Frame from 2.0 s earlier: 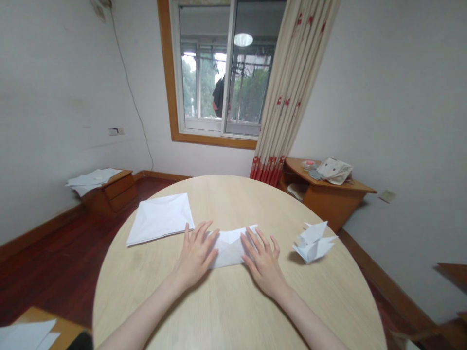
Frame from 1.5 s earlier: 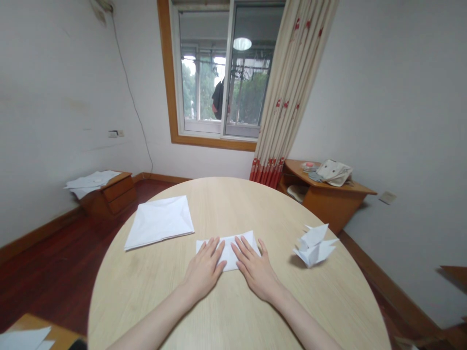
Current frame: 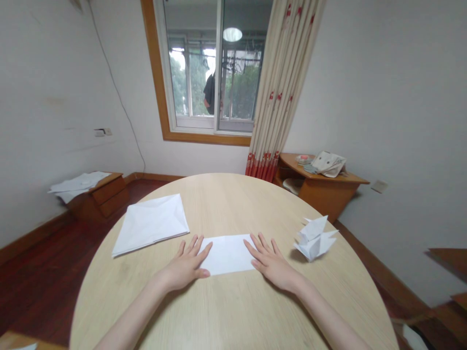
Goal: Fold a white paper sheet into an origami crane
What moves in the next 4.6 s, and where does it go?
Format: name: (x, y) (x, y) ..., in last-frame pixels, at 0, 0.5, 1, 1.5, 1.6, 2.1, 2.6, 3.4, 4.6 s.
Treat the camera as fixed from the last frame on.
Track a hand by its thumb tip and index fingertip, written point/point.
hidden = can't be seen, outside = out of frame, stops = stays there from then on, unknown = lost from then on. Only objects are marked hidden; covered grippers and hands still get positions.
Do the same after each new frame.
white paper sheet: (228, 254) (228, 254) (227, 253) (227, 253) (227, 253) (228, 253) (229, 253) (231, 250) (229, 272)
left hand: (207, 271)/(211, 245) (205, 274)/(210, 241) (207, 273)/(212, 236) (205, 274)/(210, 236) (205, 273)/(210, 237) (205, 271)/(214, 234) (205, 265)/(215, 229) (211, 251)/(218, 235) (222, 288)/(226, 257)
right hand: (252, 259)/(244, 241) (254, 257)/(246, 240) (247, 256)/(248, 237) (248, 256)/(249, 235) (248, 256)/(249, 236) (249, 256)/(250, 234) (250, 254)/(251, 229) (261, 251)/(255, 230) (254, 273)/(243, 271)

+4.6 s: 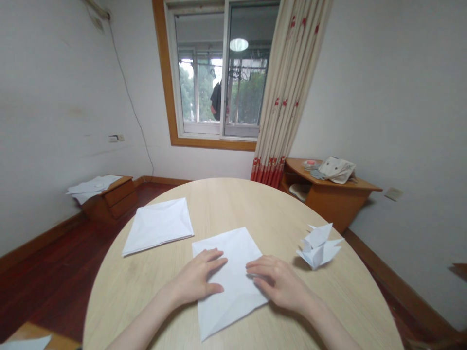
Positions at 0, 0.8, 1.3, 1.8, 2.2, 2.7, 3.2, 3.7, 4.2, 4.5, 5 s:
white paper sheet: (231, 276) (234, 274) (234, 272) (233, 270) (232, 268) (234, 262) (236, 259) (238, 262) (237, 261) (235, 260) (232, 257)
left hand: (224, 291)/(228, 261) (230, 295)/(231, 261) (230, 312)/(234, 266) (223, 321)/(233, 271) (219, 305)/(226, 292) (221, 276)/(226, 280) (219, 263)/(219, 263) (214, 252)/(216, 238) (219, 256)/(221, 239) (221, 258)/(220, 234) (223, 264)/(219, 239)
right hand: (255, 278)/(245, 276) (243, 283)/(234, 269) (248, 276)/(234, 265) (245, 282)/(231, 269) (242, 310)/(236, 276) (256, 297)/(254, 287) (260, 275)/(257, 275) (260, 264)/(256, 253) (260, 258)/(251, 245) (252, 259)/(247, 239) (241, 269)/(239, 243)

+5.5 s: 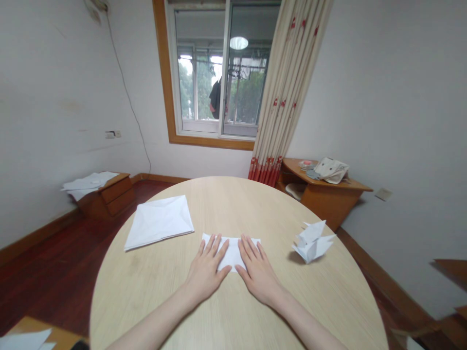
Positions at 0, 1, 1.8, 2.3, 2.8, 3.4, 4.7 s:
left hand: (228, 265)/(229, 241) (213, 264)/(221, 246) (206, 265)/(210, 237) (209, 264)/(210, 237) (214, 268)/(211, 236) (213, 270)/(208, 244) (216, 251)/(214, 249)
right hand: (236, 265)/(237, 241) (249, 265)/(242, 247) (253, 267)/(250, 242) (253, 266)/(251, 240) (254, 269)/(254, 237) (256, 263)/(253, 229) (267, 249)/(259, 250)

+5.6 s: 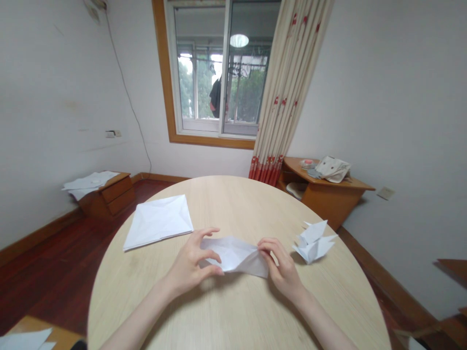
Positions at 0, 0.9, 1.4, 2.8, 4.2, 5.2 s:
left hand: (223, 267)/(220, 265) (203, 257)/(221, 253) (213, 255)/(219, 230) (228, 250)/(233, 232) (225, 252)/(225, 252) (213, 257)/(223, 242)
right hand: (265, 251)/(258, 252) (264, 257)/(250, 243) (261, 254)/(256, 235) (247, 249)/(246, 234) (252, 251)/(252, 237) (249, 265)/(241, 257)

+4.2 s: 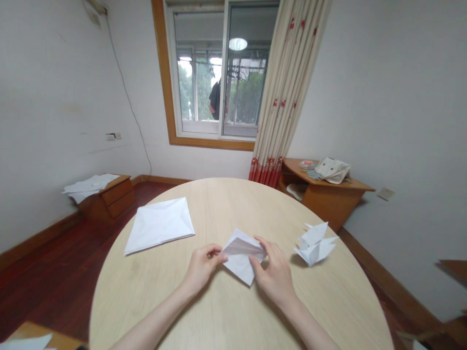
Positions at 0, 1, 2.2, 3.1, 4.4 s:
white paper sheet: (243, 256) (231, 267) stops
left hand: (227, 256)/(227, 255) (214, 260)/(224, 245) (226, 270)/(232, 252) (221, 262)/(225, 250) (231, 287)/(233, 251)
right hand: (253, 254)/(254, 240) (251, 268)/(242, 261) (242, 282)/(234, 259) (239, 292)/(235, 262) (242, 273)/(235, 265)

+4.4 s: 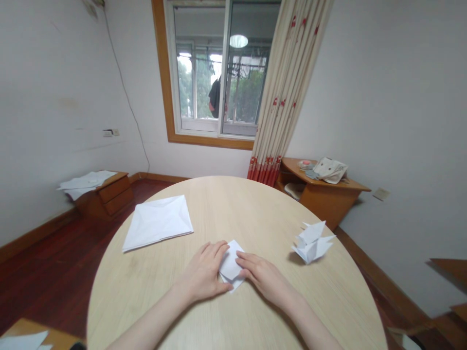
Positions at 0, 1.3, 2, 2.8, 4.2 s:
right hand: (240, 270)/(233, 262) (250, 251)/(244, 248) (247, 258)/(237, 254) (253, 256)/(240, 246) (247, 260)/(238, 256)

